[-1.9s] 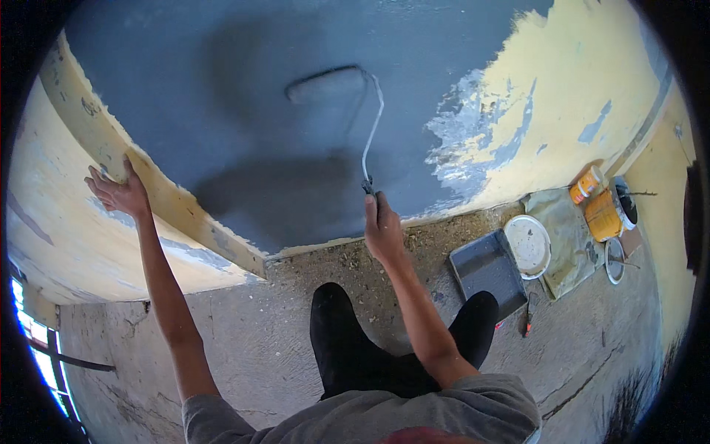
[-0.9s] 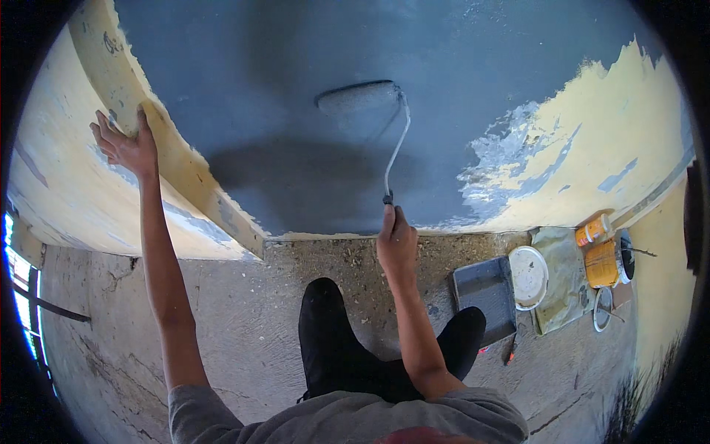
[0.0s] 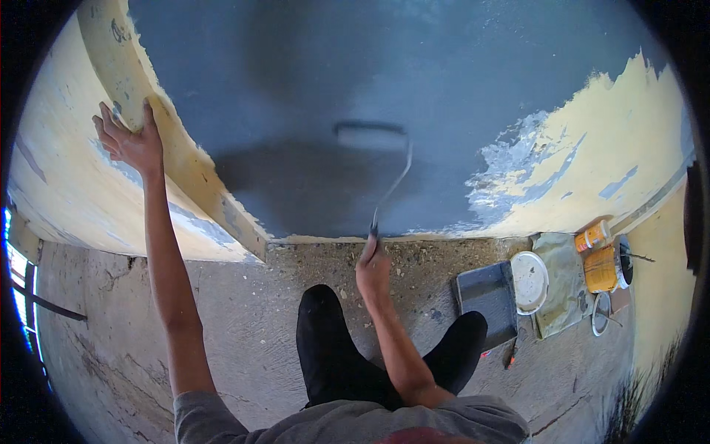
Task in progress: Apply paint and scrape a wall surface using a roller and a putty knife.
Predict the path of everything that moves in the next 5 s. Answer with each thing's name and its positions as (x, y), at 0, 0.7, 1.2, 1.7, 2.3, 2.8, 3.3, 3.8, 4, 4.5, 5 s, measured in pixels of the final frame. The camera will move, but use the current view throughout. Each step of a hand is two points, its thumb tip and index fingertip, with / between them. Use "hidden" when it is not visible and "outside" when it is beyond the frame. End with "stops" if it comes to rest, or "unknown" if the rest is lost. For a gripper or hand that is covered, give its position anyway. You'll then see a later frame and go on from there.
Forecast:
paint roller with black handle: (403, 175) (406, 119) (471, 250) (469, 206) (506, 192) (519, 178) (468, 201) (493, 190) (531, 163) (464, 271) (505, 340)
right hand: (371, 236)/(369, 243) (381, 207)/(380, 212) (441, 284)/(441, 287) (443, 240)/(440, 237) (488, 229)/(481, 237) (501, 214)/(488, 229) (442, 238)/(427, 257) (472, 223)/(451, 244) (500, 204)/(479, 227) (444, 310)/(441, 319) (497, 370)/(496, 374)

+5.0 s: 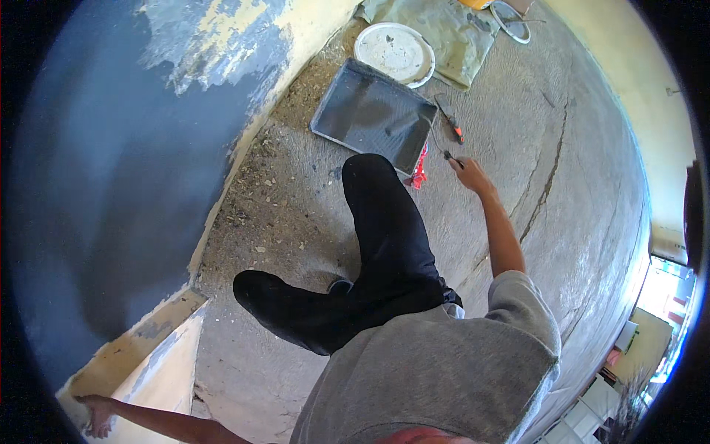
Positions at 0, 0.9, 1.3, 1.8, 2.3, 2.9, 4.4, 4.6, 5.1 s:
paint roller with black handle: (428, 125) (430, 113) outside outside outside outside outside (214, 25) (203, 56)
right hand: (451, 160)/(455, 162) (454, 140)/(469, 146) (279, 51)/(283, 74) (232, 67)/(239, 81) (221, 74)/(219, 105) (255, 48)/(269, 65) (232, 43)/(244, 60) (242, 81)/(259, 99) (232, 100)/(244, 113)

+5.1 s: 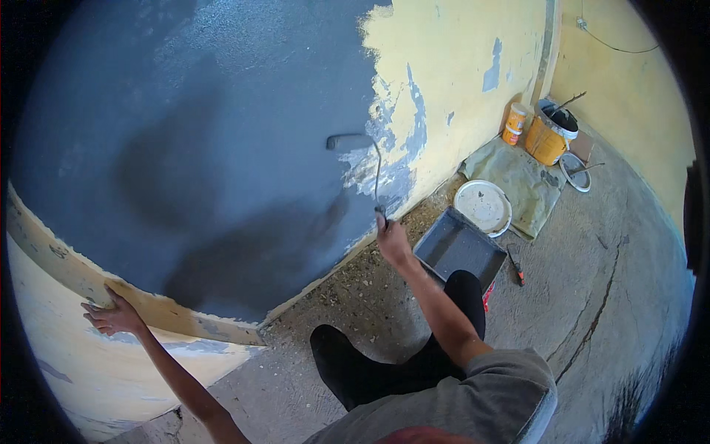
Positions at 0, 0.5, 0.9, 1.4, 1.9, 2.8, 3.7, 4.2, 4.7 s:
paint roller with black handle: (378, 173) (378, 194) (419, 269) (493, 274) stops
putty knife with orange and black handle: (516, 266) (516, 266) (516, 266) (516, 266) (514, 268) (371, 129) (360, 120) (394, 47) (376, 119)
left hand: (106, 285)/(83, 303) (106, 284)/(83, 302) (106, 283)/(83, 302) (105, 284)/(81, 304) (99, 298)/(76, 312) (119, 292)/(88, 311) stops
right hand: (381, 207)/(382, 219) (384, 231)/(386, 243) (418, 299)/(423, 307) (485, 296)/(483, 306) (514, 282)/(519, 279) (377, 149)/(380, 134) (359, 136)/(363, 128) (393, 58)/(397, 59) (374, 136)/(379, 126)

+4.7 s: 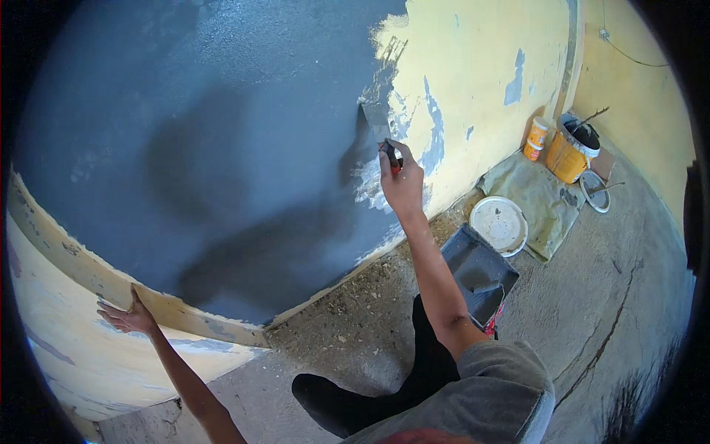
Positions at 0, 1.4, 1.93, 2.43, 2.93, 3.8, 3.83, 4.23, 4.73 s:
paint roller with black handle: (501, 300) hidden (498, 304) (489, 234) (391, 164) (402, 146) (400, 155) (411, 123) (415, 125)
putty knife with orange and black handle: (385, 140) (486, 258) (516, 356) stops
right hand: (385, 154)/(391, 143) (480, 272)/(495, 264) (494, 351)/(505, 349) (485, 290)/(487, 286) (391, 223)/(400, 225) (402, 203)/(413, 208) (400, 211)/(411, 216) (410, 187)/(422, 194) (419, 187)/(430, 194)

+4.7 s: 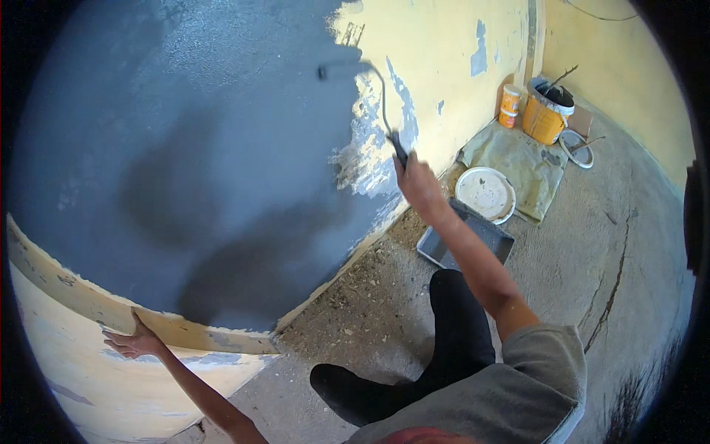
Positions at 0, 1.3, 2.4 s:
paint roller with black handle: (384, 104) (489, 269) (489, 269)
putty knife with orange and black handle: (526, 319) (526, 319) (445, 144)
right hand: (397, 163)/(409, 168) (496, 319)/(502, 320) (443, 178)/(441, 169)

